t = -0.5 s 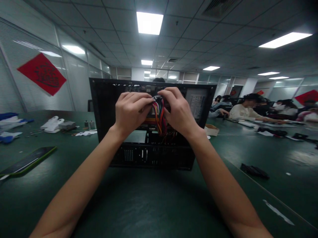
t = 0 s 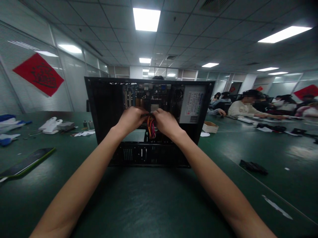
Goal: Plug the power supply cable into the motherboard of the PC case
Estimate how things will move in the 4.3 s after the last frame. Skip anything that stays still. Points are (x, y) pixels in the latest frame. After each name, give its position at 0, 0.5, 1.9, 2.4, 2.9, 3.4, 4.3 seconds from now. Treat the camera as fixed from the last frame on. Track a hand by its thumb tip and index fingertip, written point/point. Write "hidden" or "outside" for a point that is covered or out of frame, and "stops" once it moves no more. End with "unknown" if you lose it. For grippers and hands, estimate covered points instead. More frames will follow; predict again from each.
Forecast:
multicolored power supply cable: (152, 125) (152, 134) (150, 133) (152, 132) (152, 133) (151, 133) (155, 135)
left hand: (147, 117)/(151, 115) (149, 129)/(151, 129) (149, 128)/(150, 129) (149, 128)/(150, 130) (149, 128)/(150, 130) (149, 128)/(150, 130) (147, 133)/(144, 139)
right hand: (157, 118)/(154, 118) (159, 132)/(159, 130) (156, 130)/(153, 129) (156, 128)/(155, 127) (159, 130)/(156, 130) (161, 129)/(158, 128) (174, 145)/(177, 146)

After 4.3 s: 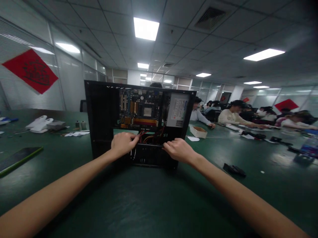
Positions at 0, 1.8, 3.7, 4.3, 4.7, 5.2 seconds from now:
black open PC case: (140, 128) (120, 130) (136, 128) (151, 125) (148, 128) (146, 129)
multicolored power supply cable: (147, 138) (147, 138) (147, 138) (147, 138) (147, 138) (155, 139)
right hand: (164, 148)/(168, 149) (84, 163)/(88, 158) (112, 167)/(118, 159) (171, 143)/(175, 144) (170, 147)/(176, 149) (155, 142)/(159, 140)

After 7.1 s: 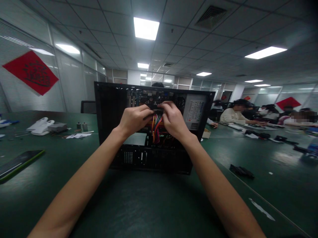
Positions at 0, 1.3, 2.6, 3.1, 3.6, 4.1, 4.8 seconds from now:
multicolored power supply cable: (156, 125) (152, 140) (151, 136) (151, 137) stops
left hand: (152, 116)/(153, 114) (150, 133)/(151, 133) stops
right hand: (163, 112)/(155, 109) (159, 138)/(158, 137) (158, 133)/(155, 133) (159, 132)/(156, 131) (157, 134)/(156, 134) (161, 135)/(158, 135) (161, 134)/(158, 135)

